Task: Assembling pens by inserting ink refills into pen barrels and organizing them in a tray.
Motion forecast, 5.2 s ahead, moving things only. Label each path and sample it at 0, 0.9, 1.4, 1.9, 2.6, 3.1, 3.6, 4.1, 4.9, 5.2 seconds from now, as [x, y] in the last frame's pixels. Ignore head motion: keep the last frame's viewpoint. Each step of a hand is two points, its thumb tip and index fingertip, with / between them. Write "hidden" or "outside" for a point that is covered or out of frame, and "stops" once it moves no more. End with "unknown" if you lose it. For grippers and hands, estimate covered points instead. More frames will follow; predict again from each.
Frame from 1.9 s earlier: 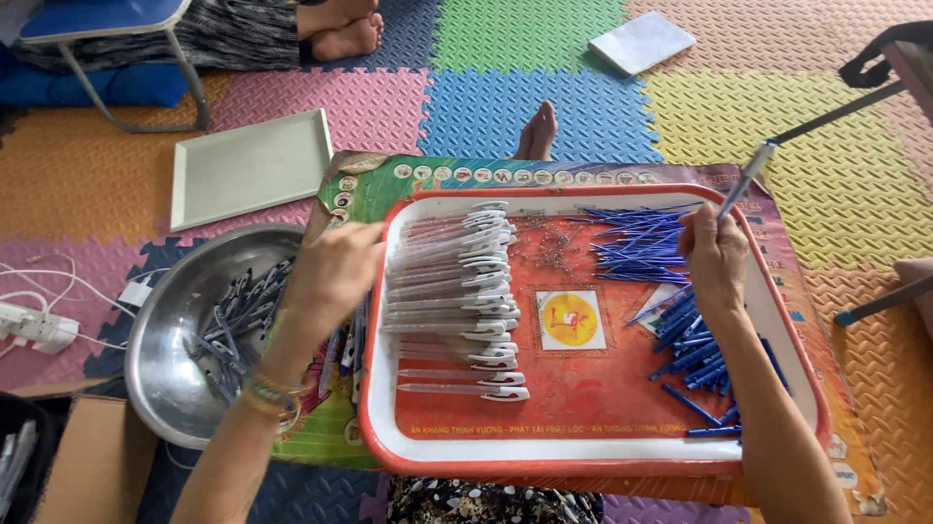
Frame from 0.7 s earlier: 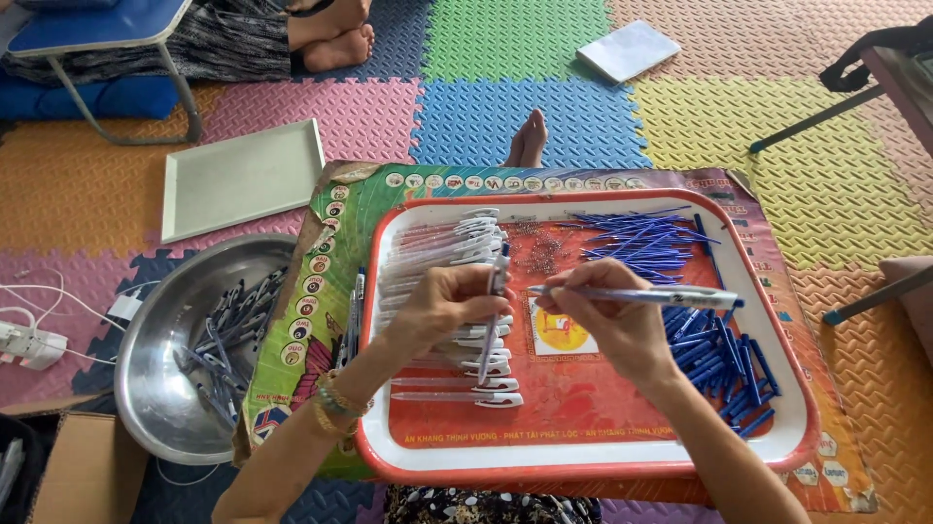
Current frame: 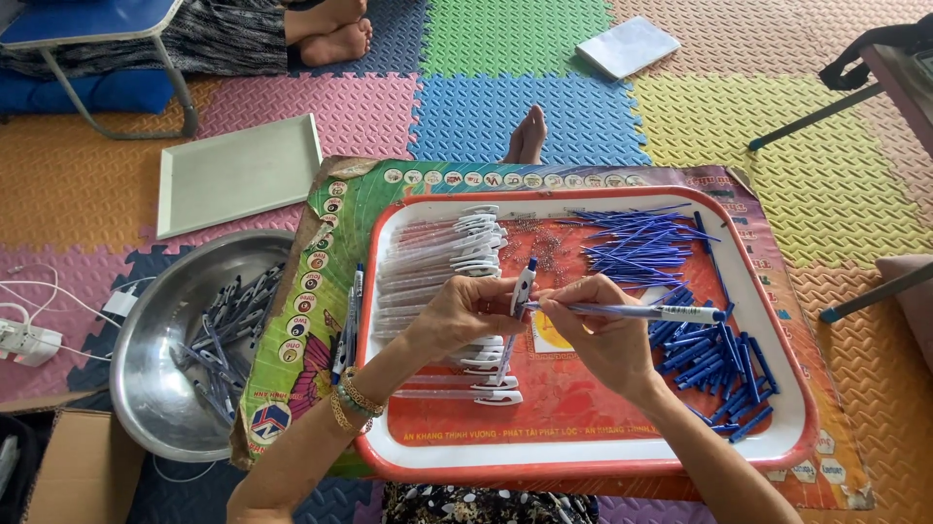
white and blue retractable pen: [630, 310] [610, 347] [592, 378] [607, 306] [763, 254] [640, 247] [659, 236] [640, 241] [681, 238] [654, 267]
clear pen with white clip: [516, 320] [516, 321] [512, 324] [509, 330] [512, 337] [489, 300] [469, 268] hidden hidden hidden
clear pen with white clip: hidden hidden hidden hidden hidden hidden hidden hidden [316, 363] [375, 281]
blue pen plunger: hidden hidden [528, 262] [548, 281] hidden hidden hidden hidden hidden hidden
left hand: [521, 334]/[531, 283] [532, 326]/[532, 293] [529, 323]/[530, 296] [523, 336]/[534, 305] [522, 353]/[542, 314] [542, 265]/[545, 269] [460, 262]/[476, 271] [460, 369]/[463, 348] [336, 330]/[339, 314] [368, 276]/[353, 251]
right hand: [545, 310]/[555, 298] [534, 313]/[541, 318] [531, 324]/[531, 329] [573, 284]/[558, 271] [723, 279]/[720, 297] [609, 269]/[586, 264] [619, 264]/[613, 257] [625, 260]/[620, 257] [658, 244]/[658, 249] [616, 271]/[597, 297]

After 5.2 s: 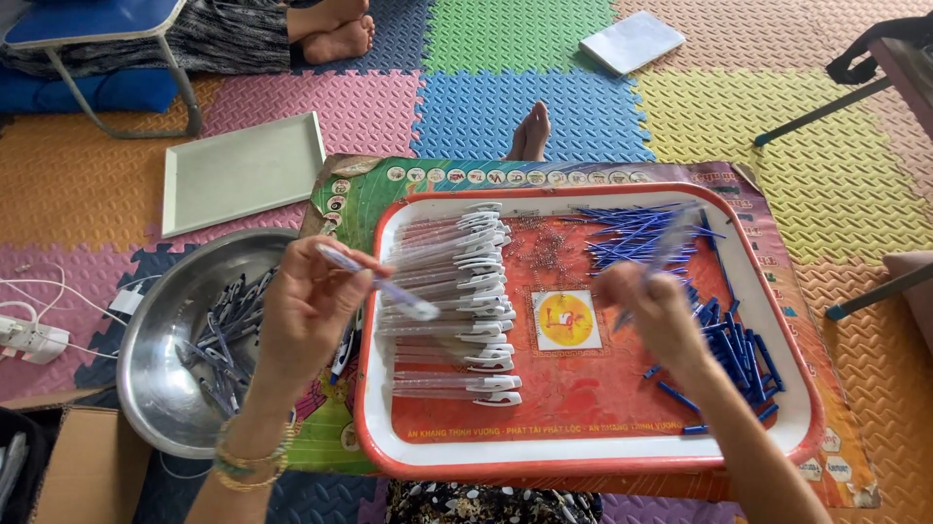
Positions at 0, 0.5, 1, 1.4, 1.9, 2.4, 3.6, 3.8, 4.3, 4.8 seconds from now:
white and blue retractable pen: [656, 265] [600, 254] [643, 286] [643, 316] [628, 320] [628, 330] [791, 210] [727, 269] [620, 234] [683, 205]
clear pen with white clip: [376, 281] [532, 330] [525, 326] [528, 325] [526, 320] [524, 328] [520, 384] [513, 383] [514, 362] hidden
blue pen plunger: hidden hidden [545, 264] [542, 262] [534, 255] [538, 259] [703, 236] hidden hidden hidden
left hand: [369, 276]/[354, 250] [492, 339]/[507, 316] [530, 330]/[544, 300] [533, 328]/[544, 297] [537, 324]/[538, 296] [538, 321]/[539, 299] [526, 382]/[562, 318] [522, 374]/[553, 316] [535, 358]/[564, 304] [508, 256]/[511, 253]
right hand: [618, 270]/[598, 295] [575, 272]/[571, 311] [613, 276]/[577, 308] [546, 312]/[560, 302] [544, 308]/[556, 303] [539, 311]/[549, 315] [742, 212]/[732, 218] [713, 302]/[710, 319] [602, 263]/[591, 270] [655, 212]/[642, 219]

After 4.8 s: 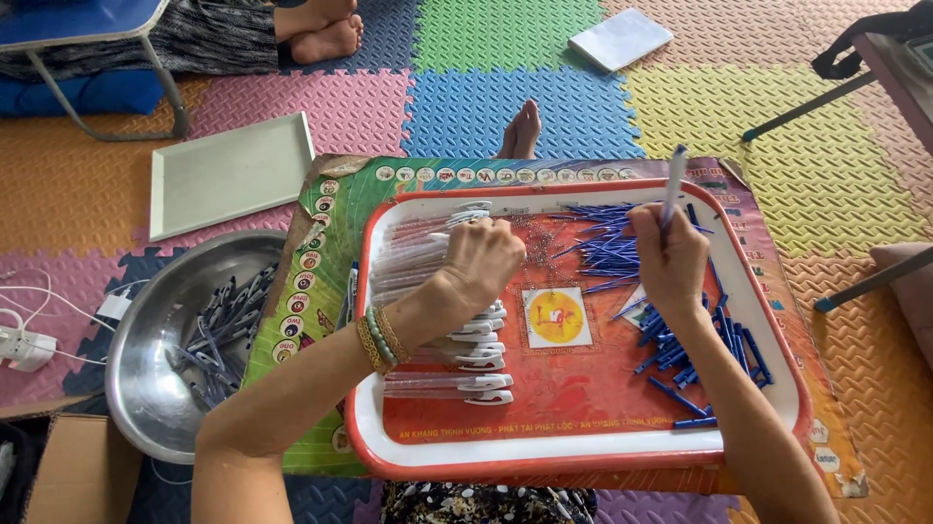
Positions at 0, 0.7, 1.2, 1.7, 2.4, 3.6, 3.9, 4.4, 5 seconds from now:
white and blue retractable pen: [671, 201] [664, 204] [715, 185] [699, 186] [592, 252] [667, 292] [639, 319] [628, 330] [675, 309]
clear pen with white clip: [337, 332] [337, 332] [337, 332] [338, 330] [393, 263] [519, 328] [520, 328] [519, 327] [513, 338]
left hand: [498, 254]/[501, 251] [514, 322]/[511, 286] [509, 265]/[504, 273] [337, 312]/[337, 290] [403, 270]/[384, 251] [522, 332]/[537, 301] [526, 332]/[539, 304] [529, 335]/[532, 302] [527, 339]/[536, 311]
right hand: [643, 208]/[630, 216] [630, 224]/[613, 235] [693, 203]/[676, 215] [682, 204]/[673, 214] [563, 263]/[544, 269] [585, 296]/[592, 282] [553, 322]/[565, 306] [540, 322]/[557, 312] [578, 286]/[563, 299]

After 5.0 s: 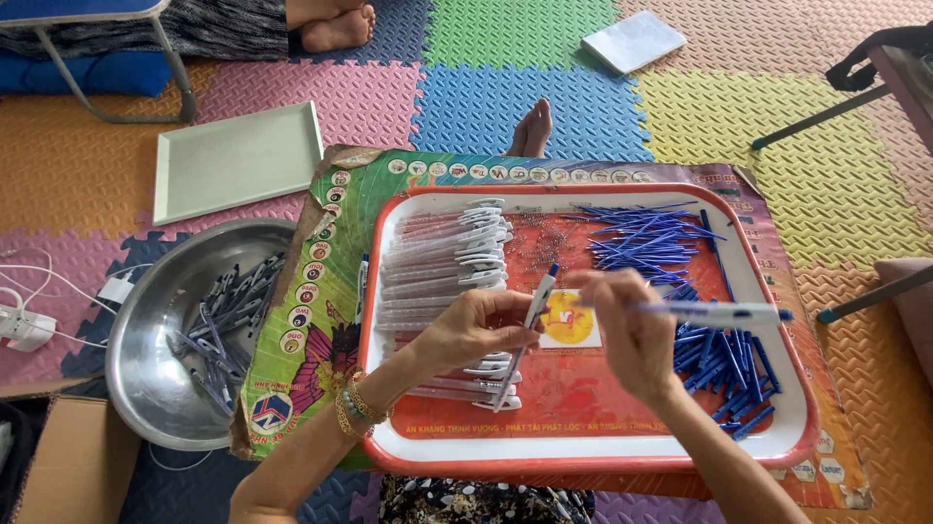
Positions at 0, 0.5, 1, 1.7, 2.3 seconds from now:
white and blue retractable pen: [692, 311] [599, 227] [808, 212] [705, 189] [684, 201]
clear pen with white clip: [526, 335] [523, 338] [507, 350] [493, 298] hidden
blue pen plunger: [554, 271] [638, 270] [715, 269] hidden hidden
left hand: [538, 336]/[548, 308] [538, 338]/[551, 309] [520, 353]/[543, 322] [512, 301]/[526, 284] [495, 264]/[497, 261]
right hand: [594, 285]/[577, 297] [569, 259]/[563, 287] [756, 237]/[749, 252] [665, 211]/[651, 216] [654, 221]/[638, 230]

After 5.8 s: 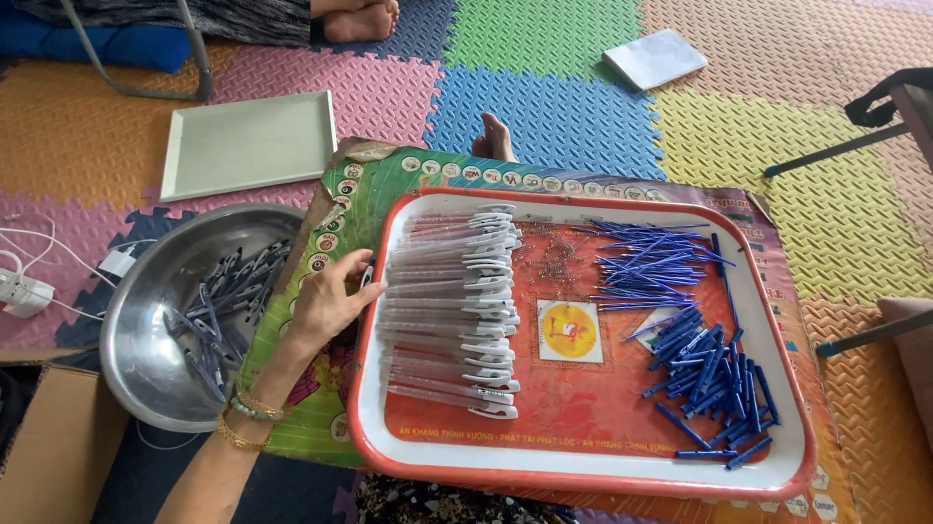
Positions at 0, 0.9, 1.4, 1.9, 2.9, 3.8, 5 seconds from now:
white and blue retractable pen: hidden [557, 338] [593, 309] [644, 318] [638, 319] [611, 265] [777, 295]
clear pen with white clip: [363, 291] [519, 338] [532, 319] [535, 331] [531, 329] [524, 352] [547, 336]
blue pen plunger: hidden [540, 274] [533, 249] [536, 261] [540, 264] hidden [694, 324]
left hand: [383, 289]/[372, 254] [533, 294]/[543, 257] [531, 293]/[542, 263] [537, 328]/[546, 288] [541, 330]/[540, 285] [540, 349]/[557, 305] [575, 354]/[590, 338]
right hand: [633, 511]/outside [522, 348]/[514, 367] [553, 327]/[557, 347] [561, 321]/[575, 304] [557, 313]/[572, 308] [579, 286]/[570, 305] [738, 307]/[729, 311]

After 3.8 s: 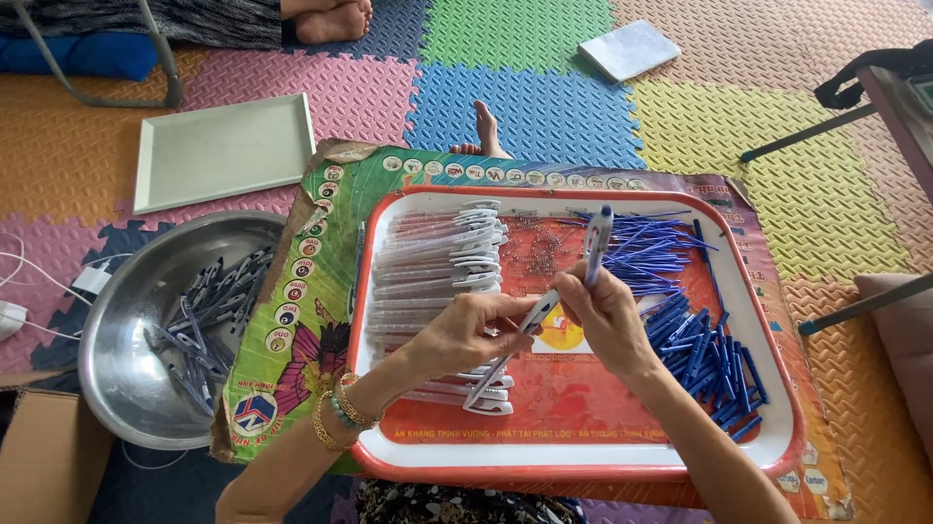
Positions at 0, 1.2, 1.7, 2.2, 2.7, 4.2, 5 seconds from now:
white and blue retractable pen: [596, 255] [759, 280] [699, 270] [699, 232] [689, 237] [684, 237] [608, 272]
clear pen with white clip: [513, 345] [537, 329] [554, 297] [520, 268] [485, 238] hidden hidden
clear pen with white clip: [356, 271] [356, 271] [356, 271] [356, 271] [356, 271] [293, 214] [547, 280]
thin blue ink refill: hidden [608, 333] [628, 299] hidden hidden hidden hidden
left hand: [529, 342]/[545, 296] [564, 345]/[578, 329] [571, 308]/[570, 299] [521, 259]/[524, 248] [502, 247]/[532, 239] [256, 213]/[229, 196] [545, 272]/[553, 239]
right hand: [566, 277]/[558, 297] [722, 293]/[713, 297] [681, 284]/[665, 270] [682, 246]/[683, 238] [681, 253]/[680, 245] [675, 254]/[645, 277] [582, 290]/[570, 304]

